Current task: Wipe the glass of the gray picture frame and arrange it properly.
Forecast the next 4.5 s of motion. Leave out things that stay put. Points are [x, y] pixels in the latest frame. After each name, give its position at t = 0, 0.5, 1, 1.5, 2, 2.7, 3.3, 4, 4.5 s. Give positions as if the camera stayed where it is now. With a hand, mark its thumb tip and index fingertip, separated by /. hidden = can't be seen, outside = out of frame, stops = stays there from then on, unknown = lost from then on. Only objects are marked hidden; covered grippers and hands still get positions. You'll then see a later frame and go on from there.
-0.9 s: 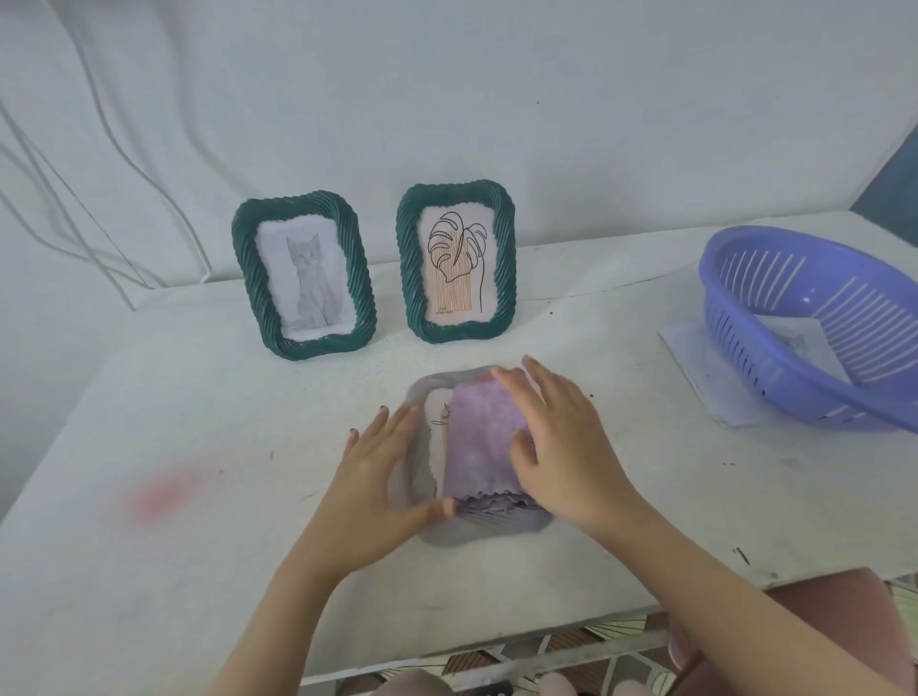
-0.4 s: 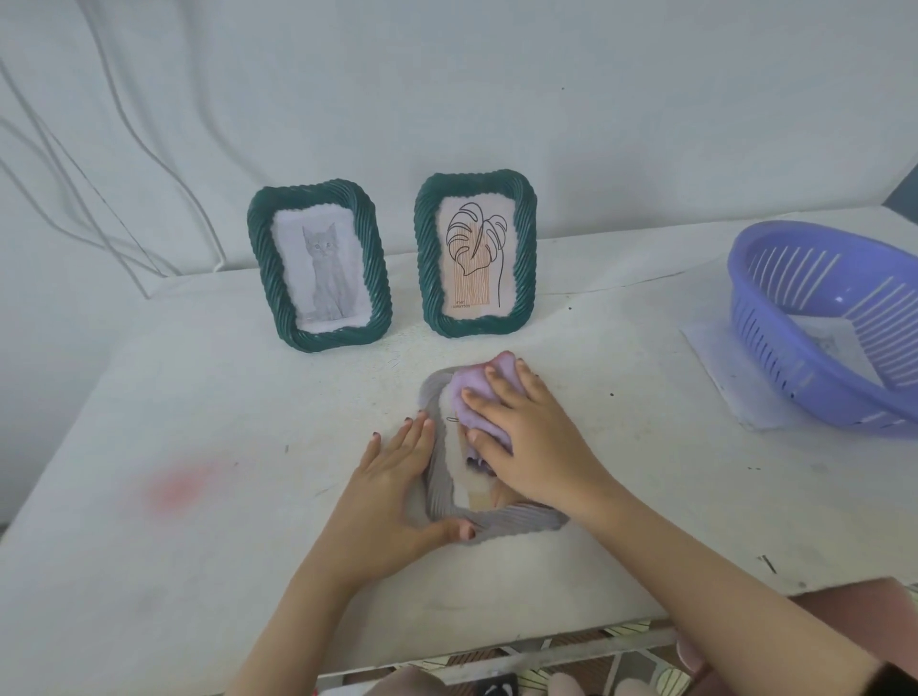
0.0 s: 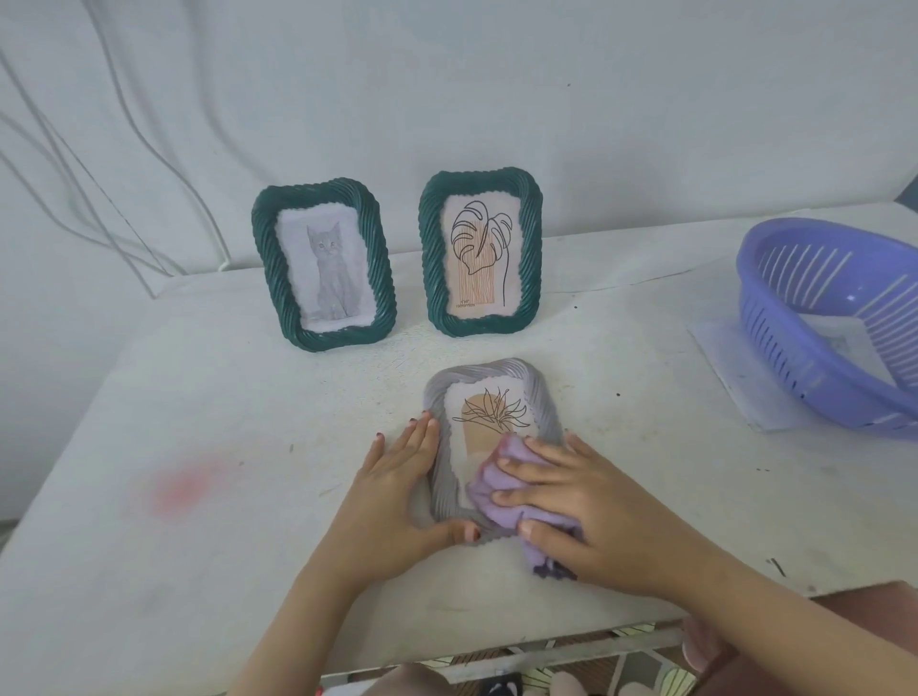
purple cleaning cloth: [525, 499] [490, 451] [541, 463] [528, 479] [543, 448] [406, 443] [301, 448] stops
gray picture frame: [495, 451] [495, 451] [495, 451] [495, 451] [495, 451] [495, 451] [495, 451] [556, 440] [599, 389]
left hand: [487, 533]/[435, 406] [489, 532]/[440, 404] [492, 538]/[439, 405] [491, 538]/[438, 406] [486, 518]/[439, 408] [411, 438]/[384, 388] [438, 486]/[416, 433] [486, 460]/[490, 378] [509, 404]/[517, 315]
right hand: [517, 516]/[482, 482] [483, 468]/[463, 469] [545, 475]/[517, 470] [536, 493]/[535, 523] [528, 413]/[521, 428] [515, 426]/[495, 402] [556, 440]/[558, 380] [606, 441]/[629, 357] [693, 372]/[684, 301]

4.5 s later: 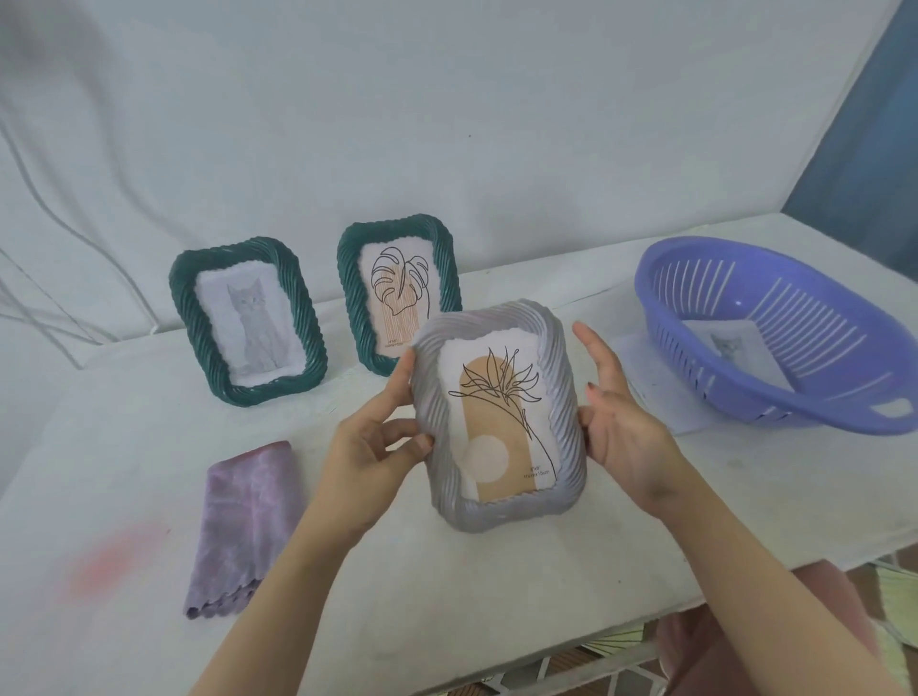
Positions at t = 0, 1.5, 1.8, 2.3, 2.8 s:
gray picture frame: [498, 415] [548, 260] stops
left hand: [426, 438]/[419, 353] [490, 292]/[485, 219] [493, 292]/[484, 220] [496, 313]/[498, 241] [547, 387]/[568, 358]
right hand: [582, 389]/[570, 325] [610, 183]/[578, 194] [602, 184]/[583, 195] [602, 208]/[589, 198] [658, 330]/[652, 285]

